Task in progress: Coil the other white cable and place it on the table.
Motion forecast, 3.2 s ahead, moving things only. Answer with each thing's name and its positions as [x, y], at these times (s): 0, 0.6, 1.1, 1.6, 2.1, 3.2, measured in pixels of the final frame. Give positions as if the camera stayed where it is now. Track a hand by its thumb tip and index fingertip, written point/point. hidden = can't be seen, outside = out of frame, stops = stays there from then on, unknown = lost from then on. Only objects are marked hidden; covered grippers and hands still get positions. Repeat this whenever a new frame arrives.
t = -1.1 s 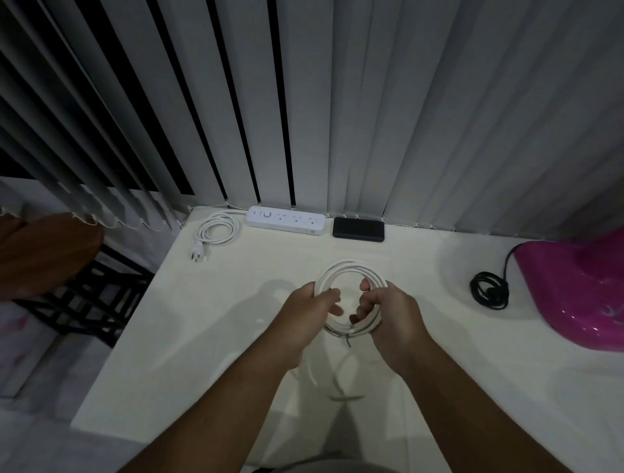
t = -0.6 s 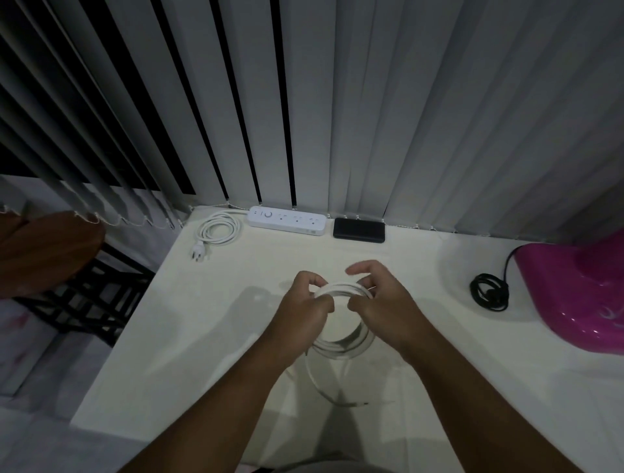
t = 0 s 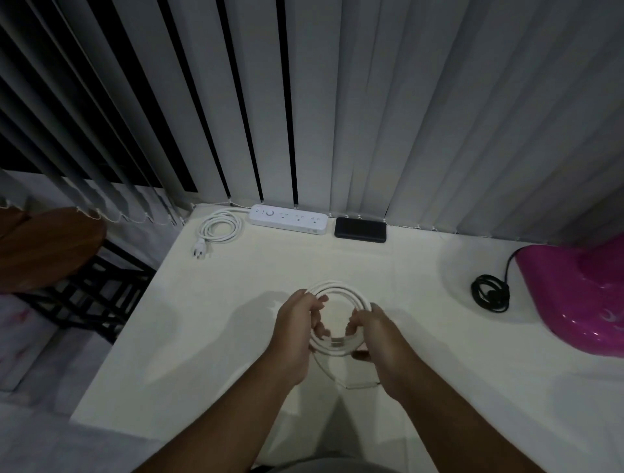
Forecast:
white coiled cable without plug: [337, 318] [350, 327] [356, 328] [357, 323] [335, 326] [418, 254]
left hand: [320, 310]/[330, 306] [335, 308]/[327, 304] [350, 313]/[350, 322] [364, 313]/[362, 319] [317, 338]/[327, 318] [403, 243]/[398, 235]
right hand: [349, 326]/[346, 315] [362, 313]/[359, 315] [375, 325]/[368, 324] [375, 320]/[369, 315] [356, 324]/[349, 316] [437, 255]/[438, 248]

